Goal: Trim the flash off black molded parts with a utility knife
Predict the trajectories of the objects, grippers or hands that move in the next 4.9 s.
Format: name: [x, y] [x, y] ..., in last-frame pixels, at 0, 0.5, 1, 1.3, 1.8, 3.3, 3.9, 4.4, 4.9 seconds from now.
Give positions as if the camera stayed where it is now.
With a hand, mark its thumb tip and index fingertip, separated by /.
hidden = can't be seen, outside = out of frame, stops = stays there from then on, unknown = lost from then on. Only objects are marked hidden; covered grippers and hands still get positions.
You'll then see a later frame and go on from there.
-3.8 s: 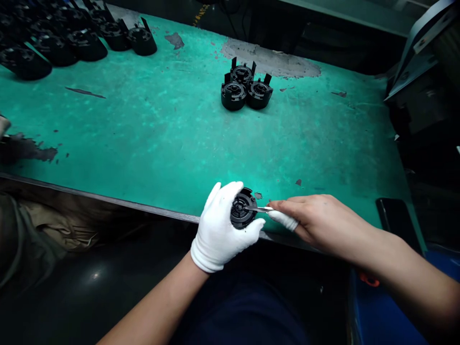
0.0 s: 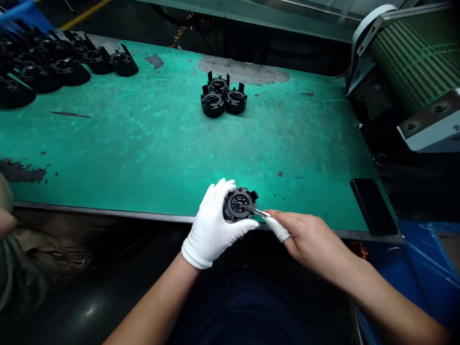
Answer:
slim metal utility knife: [261, 214] [251, 219] [256, 208] [256, 206] [257, 198] [254, 211] [262, 218] [261, 222] [256, 220]
left hand: [257, 225]/[236, 185] [257, 222]/[234, 190] [260, 222]/[234, 194] [260, 222]/[235, 196] [261, 218]/[236, 195] [241, 222]/[236, 177] [257, 227]/[235, 186] stops
right hand: [281, 227]/[263, 213] [271, 236]/[252, 224] [271, 215]/[260, 206] [273, 215]/[263, 202] [273, 205]/[263, 197] [276, 213]/[259, 208] [285, 230]/[265, 216] [285, 238]/[260, 218] [282, 236]/[257, 216]

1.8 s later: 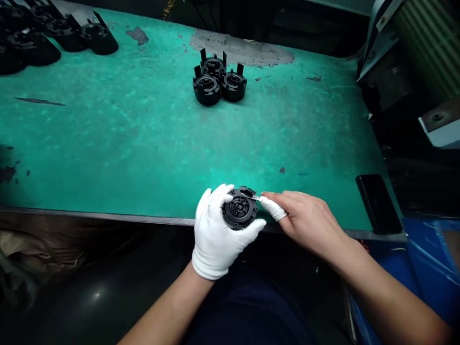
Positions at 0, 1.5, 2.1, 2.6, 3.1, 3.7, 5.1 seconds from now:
round black molded plastic part: [240, 208] [229, 204] [237, 211] [239, 211] [238, 212] [223, 192] [235, 191]
slim metal utility knife: [257, 198] [254, 213] [262, 220] [261, 224] [256, 222] [281, 201] [251, 189]
left hand: [261, 222]/[234, 197] [240, 228]/[234, 177] [257, 233]/[233, 187] [259, 234]/[234, 189] [259, 233]/[234, 188] [219, 186]/[210, 154] [246, 201]/[228, 165]
right hand: [275, 207]/[263, 197] [278, 216]/[259, 209] [287, 235]/[266, 219] [287, 243]/[260, 220] [284, 240]/[257, 218] [299, 218]/[280, 206] [263, 196]/[255, 189]

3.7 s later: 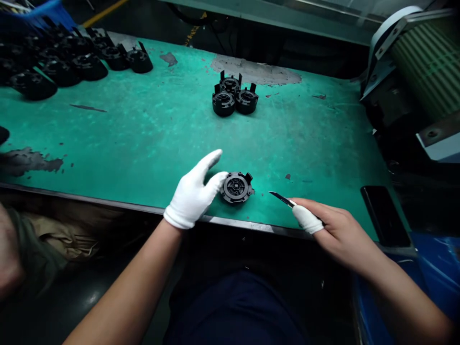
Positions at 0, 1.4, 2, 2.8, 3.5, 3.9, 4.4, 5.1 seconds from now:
round black molded plastic part: [236, 188] [245, 190] [246, 194] [244, 196] [242, 195] [236, 196] [232, 197] [209, 175]
slim metal utility knife: [287, 201] [259, 190] [264, 191] [261, 208] [258, 204] [247, 232] [242, 250] [268, 198]
left hand: [233, 182]/[226, 155] [254, 200]/[240, 165] [254, 205]/[242, 168] [254, 211]/[245, 171] [254, 216]/[245, 174] [250, 209]/[229, 178] [251, 208]/[224, 181] [207, 184]/[171, 151]
right hand: [304, 218]/[286, 206] [270, 197]/[263, 191] [274, 200]/[267, 197] [283, 220]/[261, 209] [274, 208]/[261, 212] [246, 243]/[240, 250] [238, 238]/[232, 252] [274, 205]/[263, 196]

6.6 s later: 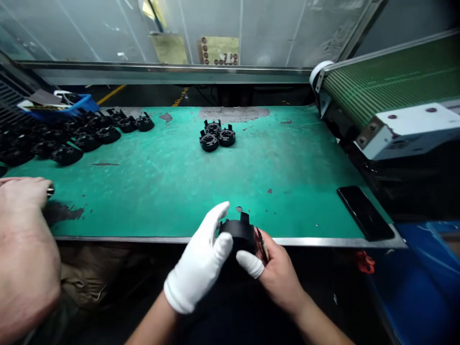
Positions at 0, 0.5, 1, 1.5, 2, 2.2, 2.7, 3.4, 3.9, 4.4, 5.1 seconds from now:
round black molded plastic part: [237, 236] [244, 238] [245, 232] [244, 239] [245, 255] [242, 246] [238, 238] [237, 243] [236, 244] stops
slim metal utility knife: [263, 246] [255, 247] [250, 242] [260, 250] [259, 249] [259, 240] [248, 241] stops
left hand: [231, 234]/[229, 208] [235, 235]/[240, 224] [234, 234]/[240, 224] [233, 235]/[239, 226] [256, 277]/[233, 220] [247, 254]/[243, 224] [242, 247]/[245, 229] [243, 247]/[246, 243] [243, 248]/[245, 245] [243, 249]/[246, 251] [242, 250]/[246, 252]
right hand: [239, 256]/[238, 231] [266, 251]/[255, 262] [257, 243]/[257, 260] [254, 252]/[251, 249] [248, 248]/[237, 251] [259, 248]/[246, 255] [256, 244]/[248, 259] [256, 244]/[251, 261] [253, 246]/[252, 262] [254, 242]/[245, 248] [253, 242]/[254, 260]

